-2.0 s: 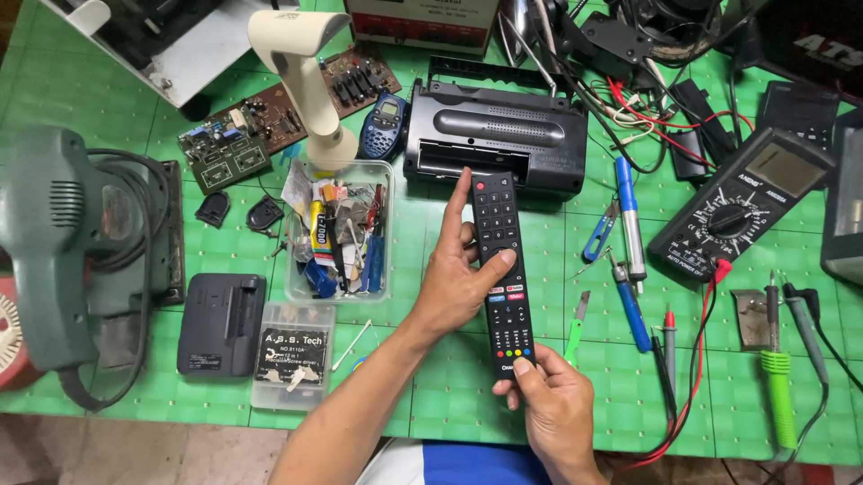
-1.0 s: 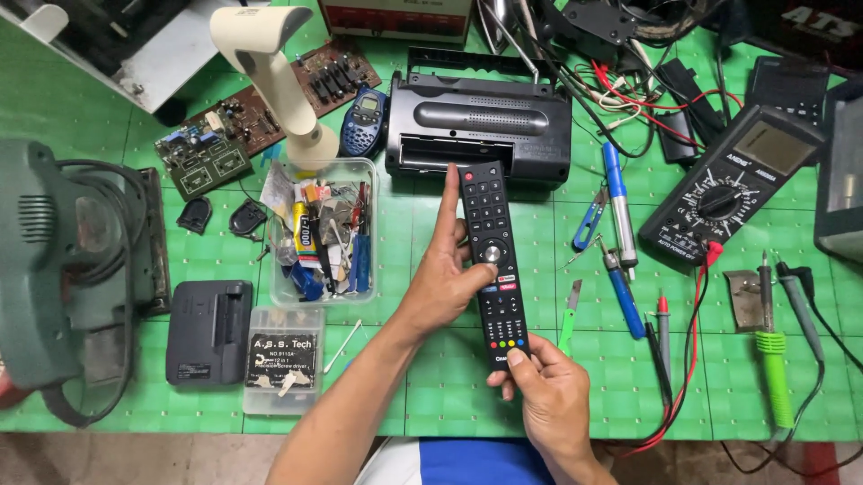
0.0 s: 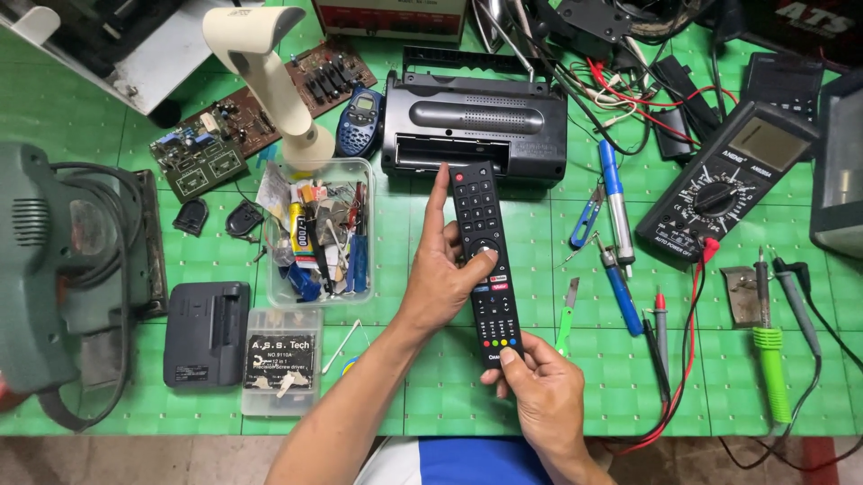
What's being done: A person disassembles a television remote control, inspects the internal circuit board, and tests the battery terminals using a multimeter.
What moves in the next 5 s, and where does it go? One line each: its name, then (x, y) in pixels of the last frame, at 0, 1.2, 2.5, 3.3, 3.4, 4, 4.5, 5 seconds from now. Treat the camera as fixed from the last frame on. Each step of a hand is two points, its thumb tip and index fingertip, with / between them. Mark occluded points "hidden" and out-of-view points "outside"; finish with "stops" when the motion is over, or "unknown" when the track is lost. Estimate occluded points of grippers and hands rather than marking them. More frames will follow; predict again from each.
black TV remote control: (487, 264) (482, 266) (469, 251) (461, 249) (462, 249) (466, 252) stops
left hand: (494, 252)/(442, 169) (492, 244)/(445, 169) (491, 267)/(432, 179) (479, 261)/(426, 178) (480, 261)/(427, 179) (484, 260)/(441, 190) (487, 264)/(446, 191) (486, 264)/(448, 189)
right hand: (505, 350)/(500, 334) (500, 354)/(499, 333) (499, 334)/(490, 316) (509, 304)/(496, 303) (499, 312)/(485, 305) (488, 326)/(481, 297) (485, 333)/(484, 304) (476, 336)/(477, 306)

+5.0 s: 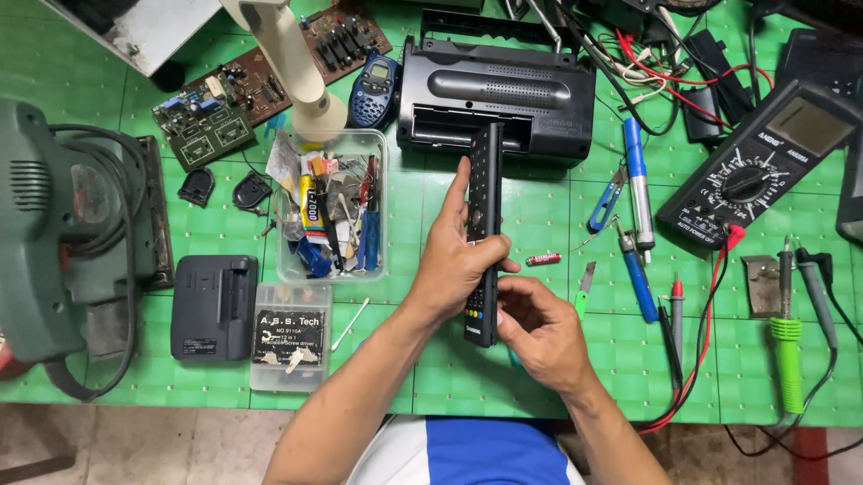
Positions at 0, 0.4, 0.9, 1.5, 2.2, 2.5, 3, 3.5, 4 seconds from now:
black TV remote control: (484, 233) (484, 234) (482, 234) (480, 232) (476, 228) (466, 222) (442, 216) (453, 218) (443, 219)
red AAA battery: hidden hidden hidden hidden hidden (504, 292) (557, 289) (563, 296) (563, 296)
left hand: (503, 244)/(465, 163) (505, 245)/(468, 163) (502, 245)/(468, 164) (501, 246)/(466, 166) (497, 232)/(450, 160) (488, 225)/(442, 151) (430, 182)/(450, 180) (430, 176)/(450, 173) (405, 185)/(435, 187)
right hand: (488, 317)/(491, 286) (491, 325)/(496, 286) (486, 322)/(488, 291) (486, 321)/(494, 296) (510, 309)/(498, 298) (508, 312)/(511, 289) (561, 303)/(562, 291) (482, 328)/(493, 295) (504, 310)/(506, 276)

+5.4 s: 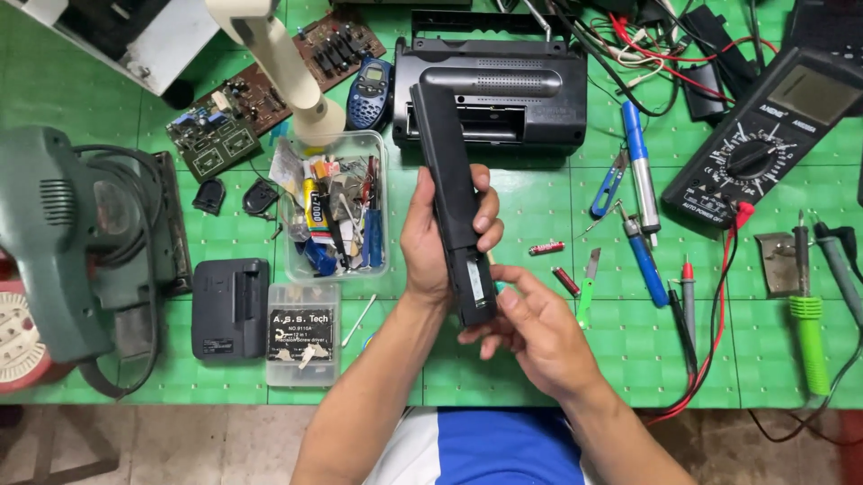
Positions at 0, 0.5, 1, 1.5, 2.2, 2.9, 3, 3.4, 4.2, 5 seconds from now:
black TV remote control: (453, 206) (450, 207) (451, 207) (451, 213) (457, 211) (494, 186) (495, 185) (486, 183) (489, 185) (459, 183)
black remote back cover: (454, 203) (450, 204) (451, 204) (452, 210) (458, 208) (494, 183) (494, 183) (486, 180) (489, 182) (459, 180)
left hand: (423, 168)/(479, 173) (420, 173)/(477, 167) (422, 175)/(488, 180) (413, 179)/(458, 138) (414, 180)/(481, 151) (507, 239)/(523, 235) (508, 239)/(523, 233) (521, 250)/(516, 236) (525, 255)/(526, 213) (432, 167)/(487, 147)
right hand: (506, 292)/(484, 275) (496, 300)/(464, 309) (497, 304)/(473, 315) (497, 304)/(472, 319) (507, 299)/(485, 319) (526, 283)/(504, 294) (527, 283)/(503, 295) (519, 285)/(506, 297) (516, 297)/(504, 302) (564, 269)/(539, 265)

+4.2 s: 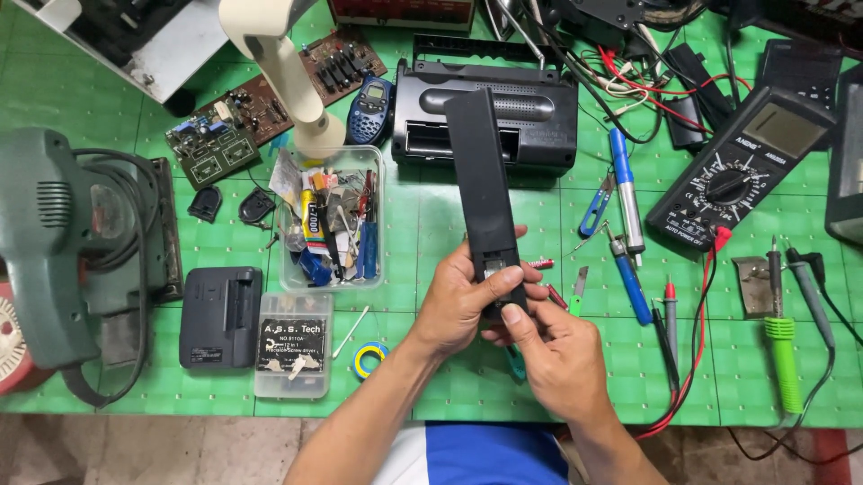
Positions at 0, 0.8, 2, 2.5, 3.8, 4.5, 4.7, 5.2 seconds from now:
black TV remote control: (485, 202) (457, 199) (460, 200) (456, 201) (467, 205) (465, 205) (468, 209) (476, 215)
black remote back cover: (485, 199) (457, 196) (460, 197) (457, 198) (468, 203) (466, 203) (469, 207) (476, 213)
red AAA battery: (541, 264) (541, 264) (516, 269) (479, 262) (485, 279) (486, 278) (487, 277) (490, 271)
left hand: (519, 271)/(519, 231) (431, 183)/(484, 166) (434, 184)/(491, 200) (434, 189)/(487, 205) (445, 196)/(501, 226) (444, 192)/(501, 222) (445, 195)/(502, 225) (451, 195)/(507, 228)
right hand: (509, 311)/(497, 316) (556, 285)/(531, 281) (520, 277)/(529, 268) (484, 293)/(484, 282) (491, 295)/(486, 293) (494, 296)/(500, 273) (496, 299)/(505, 279) (499, 289)/(484, 281)

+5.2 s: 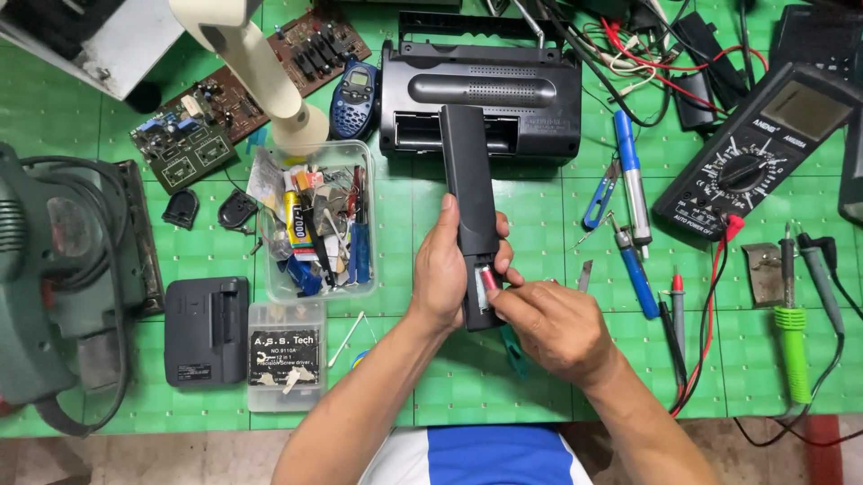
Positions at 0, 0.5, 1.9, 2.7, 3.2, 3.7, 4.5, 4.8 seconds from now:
black TV remote control: (472, 218) (474, 214) (466, 214) (476, 213) (402, 235) (404, 276) (448, 218) (456, 222)
black remote back cover: (472, 216) (479, 211) (476, 212) (467, 217) (412, 236) (433, 285) (497, 219) (504, 225)
red AAA battery: (489, 283) (489, 283) hidden hidden (558, 313) (538, 310) (534, 337) (532, 326)
left hand: (445, 197)/(506, 230) (446, 204)/(513, 235) (448, 255)/(514, 250) (450, 239)/(519, 249) (405, 290)/(418, 193) (425, 335)/(413, 223) (435, 229)/(460, 185) (443, 216)/(473, 210)
right hand: (499, 302)/(483, 293) (503, 309)/(490, 292) (531, 346)/(541, 343) (498, 318)/(494, 317) (520, 302)/(512, 289) (503, 301)/(482, 303) (502, 339)/(499, 297) (499, 338)/(495, 301)

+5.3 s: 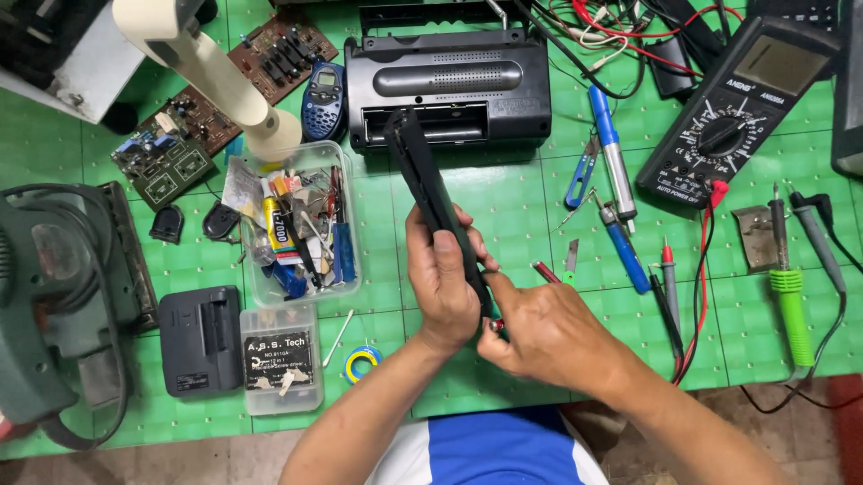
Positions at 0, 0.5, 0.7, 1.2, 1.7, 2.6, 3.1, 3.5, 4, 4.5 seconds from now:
black remote back cover: (446, 213) (451, 202) (459, 190) (449, 194) (465, 200) (428, 269) stops
red AAA battery: (496, 325) (521, 309) (530, 306) (544, 288) (553, 275) hidden hidden (559, 276) stops
left hand: (437, 231)/(451, 208) (422, 233)/(451, 201) (410, 220)/(438, 182) (409, 222)/(428, 200) (395, 187)/(444, 166) (402, 183)/(455, 161) (409, 186)/(460, 174) (416, 187)/(467, 176) (412, 189)/(477, 163) (411, 190)/(475, 160)
right hand: (481, 326)/(494, 296) (509, 313)/(511, 301) (516, 300)/(514, 305) (527, 290)/(499, 279) (536, 273)/(514, 277) (571, 264)/(582, 257) (479, 347)/(493, 286) (455, 316)/(453, 289) (456, 327)/(455, 306) (455, 326)/(455, 307)

